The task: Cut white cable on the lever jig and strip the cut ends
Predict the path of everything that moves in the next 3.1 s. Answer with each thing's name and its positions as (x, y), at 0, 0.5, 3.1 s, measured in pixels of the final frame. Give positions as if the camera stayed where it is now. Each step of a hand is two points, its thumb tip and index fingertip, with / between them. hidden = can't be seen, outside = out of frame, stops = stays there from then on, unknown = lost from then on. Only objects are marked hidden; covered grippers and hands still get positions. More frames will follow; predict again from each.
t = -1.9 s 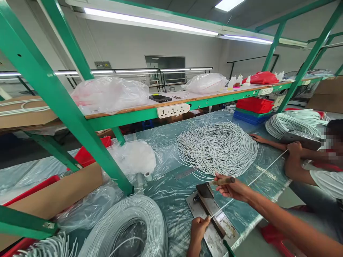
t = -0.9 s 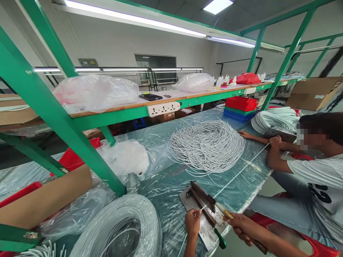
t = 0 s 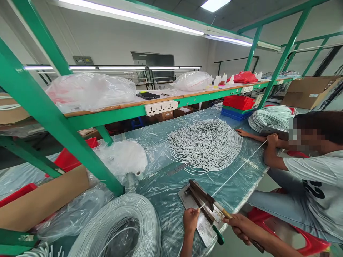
cutter lever with wooden handle: (222, 210) (222, 211) (182, 159)
right hand: (221, 218)/(230, 223) (223, 218)/(231, 224) (177, 149)/(175, 150)

